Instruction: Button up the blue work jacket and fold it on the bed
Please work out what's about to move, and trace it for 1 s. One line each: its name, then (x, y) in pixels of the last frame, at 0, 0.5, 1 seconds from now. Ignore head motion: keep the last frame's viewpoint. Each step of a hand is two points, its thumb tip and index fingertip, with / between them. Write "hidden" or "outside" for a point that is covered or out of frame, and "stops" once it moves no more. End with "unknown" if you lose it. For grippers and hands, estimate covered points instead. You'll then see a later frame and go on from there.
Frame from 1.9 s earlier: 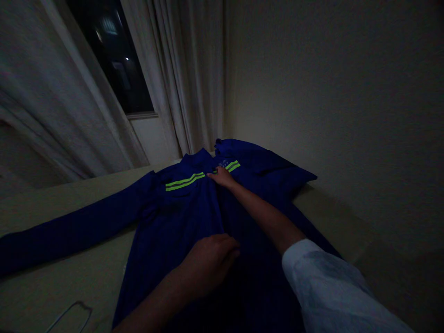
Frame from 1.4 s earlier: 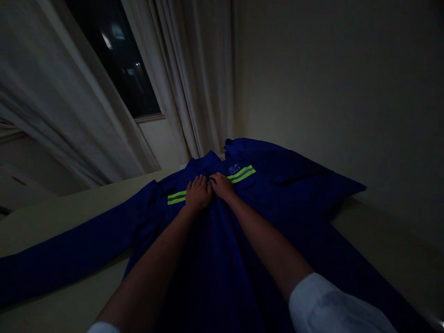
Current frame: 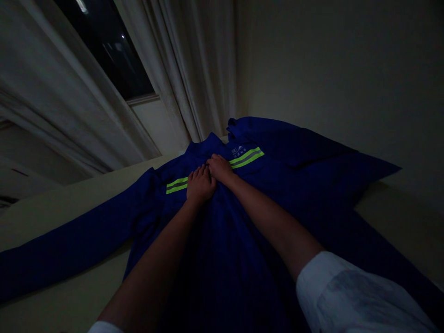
blue work jacket with reflective stripes: (222, 245) (223, 245) (227, 219)
right hand: (209, 165)/(207, 166) (206, 166)/(205, 167) (214, 145)/(214, 137)

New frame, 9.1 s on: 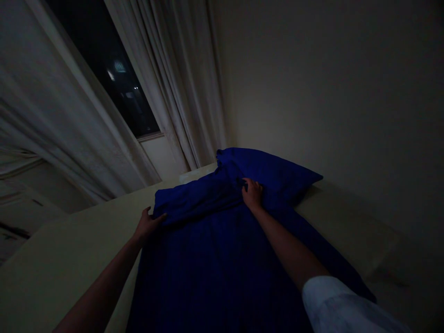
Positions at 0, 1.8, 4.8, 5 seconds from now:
blue work jacket with reflective stripes: (222, 250) (195, 213) (257, 182) (236, 232)
left hand: (167, 212)/(152, 206) (132, 208)/(103, 196) (246, 196)/(243, 198) (202, 217)/(201, 208)
right hand: (245, 186)/(243, 179) (249, 149)/(254, 142) (297, 203)/(290, 202) (305, 276)/(293, 269)

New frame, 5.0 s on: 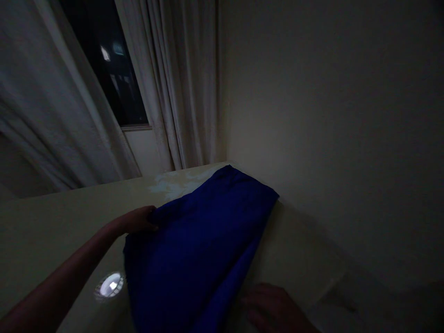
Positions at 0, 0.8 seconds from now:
blue work jacket with reflective stripes: (198, 245) (169, 214)
left hand: (164, 225)/(167, 215) (150, 251)/(163, 220)
right hand: (255, 301)/(246, 291) (222, 196)/(226, 193)

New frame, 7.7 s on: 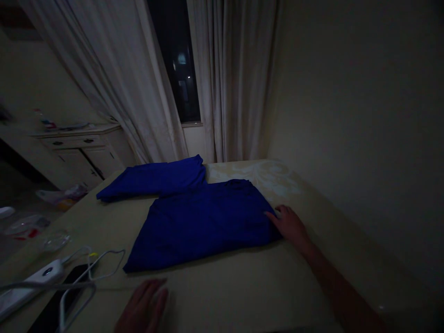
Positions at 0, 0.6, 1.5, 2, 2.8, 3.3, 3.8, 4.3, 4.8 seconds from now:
blue work jacket with reflective stripes: (205, 224) (234, 237) (231, 179) (241, 233) (250, 231) (237, 235) (240, 229) (235, 233) (233, 228)
left hand: (155, 300)/(163, 284) (182, 217)/(170, 213) (179, 182)/(177, 191) (194, 251)/(199, 231) (218, 207)/(217, 203) (205, 213)/(205, 200) (197, 213)/(192, 205) (201, 215)/(199, 208) (200, 213)/(199, 208)
right hand: (266, 213)/(272, 211) (285, 223)/(284, 213) (298, 186)/(297, 185) (258, 194)/(258, 187) (289, 175)/(283, 175) (222, 147)/(225, 135) (276, 161)/(271, 160) (247, 174)/(252, 176) (237, 161)/(236, 160)

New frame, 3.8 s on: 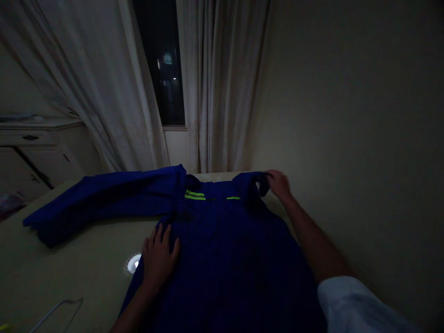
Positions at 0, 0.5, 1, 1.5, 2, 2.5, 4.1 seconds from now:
blue work jacket with reflective stripes: (225, 259) (219, 261) (218, 255) (220, 271) (220, 271) (225, 272) (210, 235)
left hand: (175, 238)/(168, 227) (179, 240)/(177, 231) (178, 238)/(177, 230) (202, 328)/(209, 287) outside/(221, 300) outside/(228, 317) (211, 260)/(219, 242)
right hand: (265, 178)/(259, 176) (234, 188)/(238, 189) (224, 174)/(222, 173) (268, 269)/(264, 244) (226, 331)/(221, 308) (251, 320)/(243, 309) (219, 191)/(224, 190)

